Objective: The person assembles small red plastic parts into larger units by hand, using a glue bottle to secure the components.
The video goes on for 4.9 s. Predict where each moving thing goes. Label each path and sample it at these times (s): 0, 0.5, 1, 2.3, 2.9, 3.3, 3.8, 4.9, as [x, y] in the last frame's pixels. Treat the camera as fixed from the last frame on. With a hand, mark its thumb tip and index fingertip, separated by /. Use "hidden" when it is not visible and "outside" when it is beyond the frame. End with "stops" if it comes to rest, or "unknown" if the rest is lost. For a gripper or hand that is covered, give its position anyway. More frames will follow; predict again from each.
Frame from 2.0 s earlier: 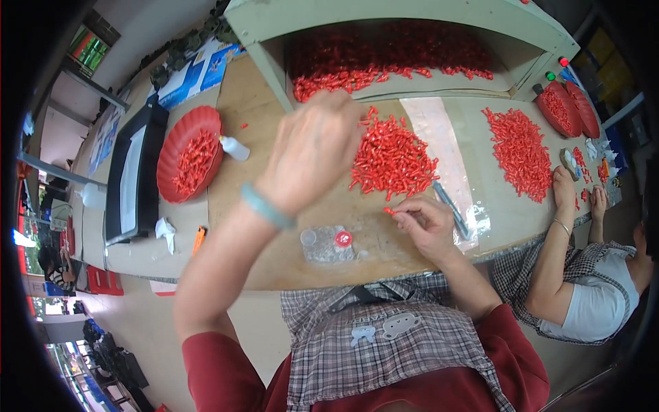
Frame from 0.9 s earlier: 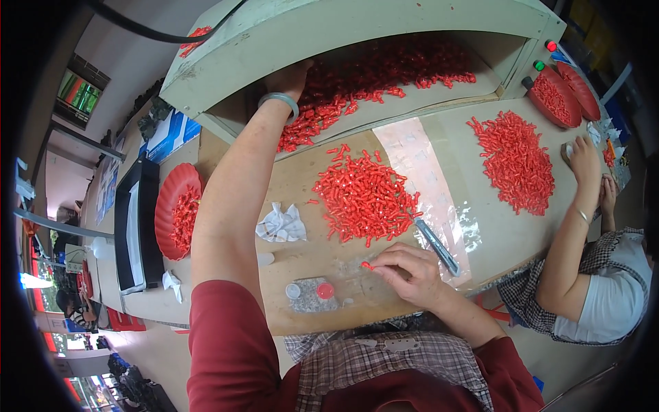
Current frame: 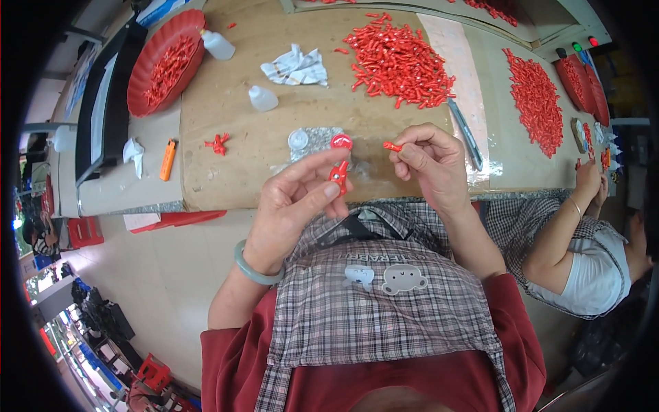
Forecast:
red plastic figure body: [339, 177] [334, 180] [331, 176] [326, 177] [326, 181] [327, 181] [329, 180] [313, 181]
small red plastic limb: [392, 147] [362, 165] [360, 165] [354, 175] [355, 178] [354, 177] [350, 178] [353, 141]
left hand: [336, 187]/[346, 156] [332, 193]/[337, 157] [330, 188]/[331, 161] [320, 181]/[325, 161] [312, 182]/[328, 163] [315, 182]/[330, 160] [327, 187]/[335, 164] [309, 189]/[316, 168]
right hand: [403, 148]/[397, 139] [376, 165]/[368, 159] [376, 166]/[366, 158] [371, 178]/[361, 170] [372, 184]/[362, 175] [369, 179]/[362, 172] [374, 183]/[356, 173] [387, 155]/[362, 142]

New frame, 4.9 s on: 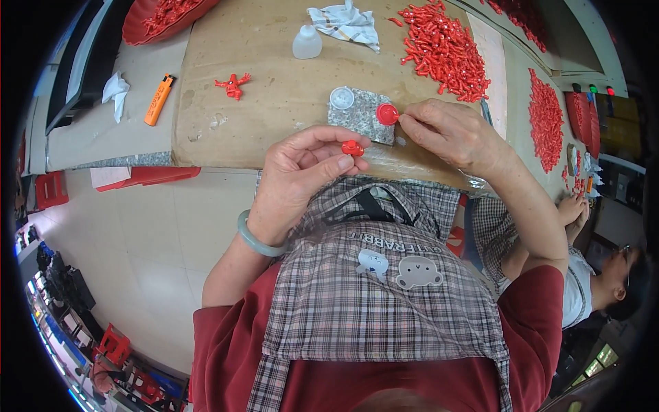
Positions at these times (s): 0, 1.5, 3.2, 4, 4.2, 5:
red plastic figure body: [352, 149] [347, 151] [376, 145] [378, 151] stops
small red plastic limb: [394, 115] [402, 107] [396, 145] [391, 154] [392, 154] [398, 153]
left hand: [348, 158]/[357, 135] [342, 158]/[353, 139] [370, 153]/[378, 132] [374, 160]/[379, 140] stops
right hand: [425, 138]/[407, 119] [431, 121]/[415, 107] [417, 154]/[413, 143] [404, 170]/[401, 158] [405, 167]/[405, 158] [408, 162]/[408, 151]

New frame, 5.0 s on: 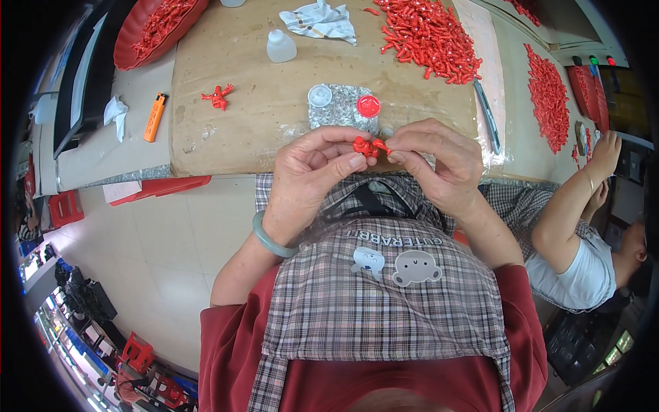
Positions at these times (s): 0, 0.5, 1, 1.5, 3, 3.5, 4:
red plastic figure body: [364, 146] [364, 147] [362, 147] [365, 155] [371, 175] stops
left hand: [362, 158]/[365, 135] [363, 157]/[367, 134] [358, 156]/[364, 136] [362, 164]/[368, 143] [364, 176]/[370, 162] [364, 175]/[369, 158] [365, 182]/[370, 167]
right hand: [393, 153]/[390, 142] [391, 155]/[388, 146] [391, 158]/[387, 147] [390, 169]/[383, 157] unknown

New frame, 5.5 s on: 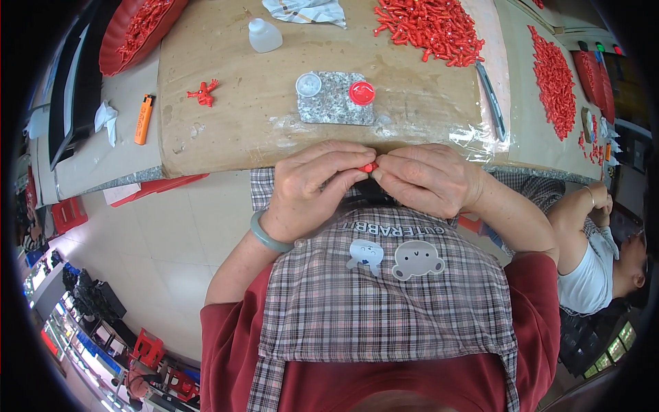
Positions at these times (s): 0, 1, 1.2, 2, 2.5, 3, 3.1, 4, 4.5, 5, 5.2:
red plastic figure body: [368, 167] [356, 144] [357, 144] [361, 157] [363, 161] [364, 161] [364, 162] [356, 156] [362, 145] [361, 150] [361, 154]
small red plastic limb: hidden [373, 140] [373, 140] [376, 162] [377, 164] [376, 165] [376, 165] [374, 152] [373, 148] [371, 156] [371, 159]
left hand: [362, 171]/[367, 158] [354, 156]/[354, 135] [354, 156]/[354, 135] [360, 167]/[362, 146] [361, 168]/[364, 150] unknown
right hand: [388, 184]/[385, 175] [387, 148]/[372, 129] [380, 149]/[371, 127] [377, 169]/[378, 150] [377, 171]/[378, 157] [376, 172]/[378, 159] [376, 172]/[378, 159] [375, 162]/[373, 139] [377, 150]/[375, 140] [380, 154]/[379, 146] [378, 161]/[381, 155]

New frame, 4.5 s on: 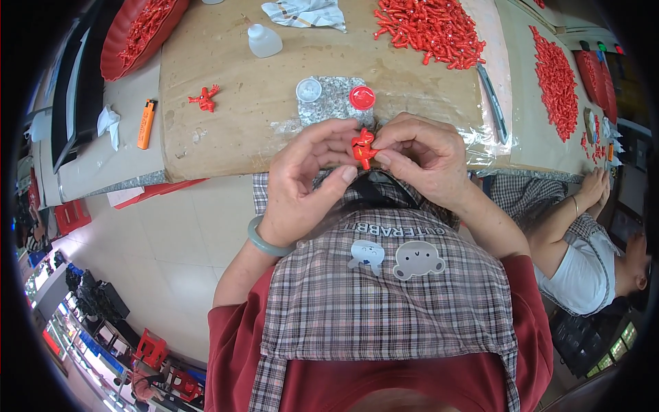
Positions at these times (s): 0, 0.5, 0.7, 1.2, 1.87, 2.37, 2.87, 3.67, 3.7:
red plastic figure body: [362, 149] [362, 155] [362, 158] stops
small red plastic limb: [374, 152] [372, 160] [372, 163] [372, 166] [371, 170] [371, 170] hidden hidden hidden
left hand: [359, 167]/[356, 127] [358, 167]/[359, 140] [358, 170]/[359, 145] [359, 172]/[362, 151] [355, 171]/[360, 147] [359, 173]/[362, 151] stops
right hand: [378, 155]/[376, 145] [381, 159]/[380, 151] [379, 166]/[382, 159] [376, 165]/[379, 167] [377, 177]/[385, 167] [376, 178]/[387, 173] [375, 179]/[379, 176] stops

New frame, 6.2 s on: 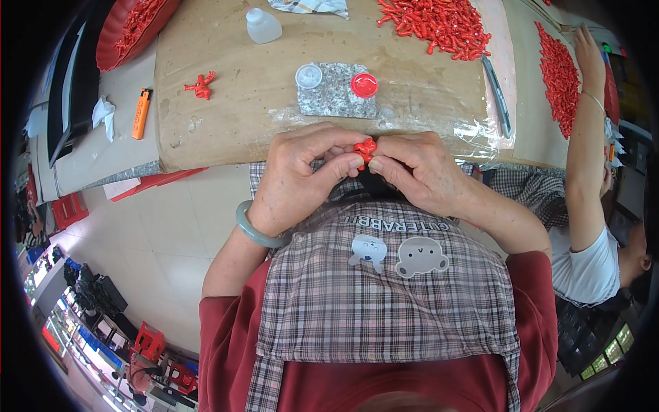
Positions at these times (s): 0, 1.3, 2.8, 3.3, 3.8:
red plastic figure body: [364, 149] [363, 147] [367, 136] stops
left hand: [357, 158]/[362, 143] [358, 157]/[363, 139] [360, 143]/[370, 119] [364, 147]/[365, 122] [365, 147]/[361, 120]

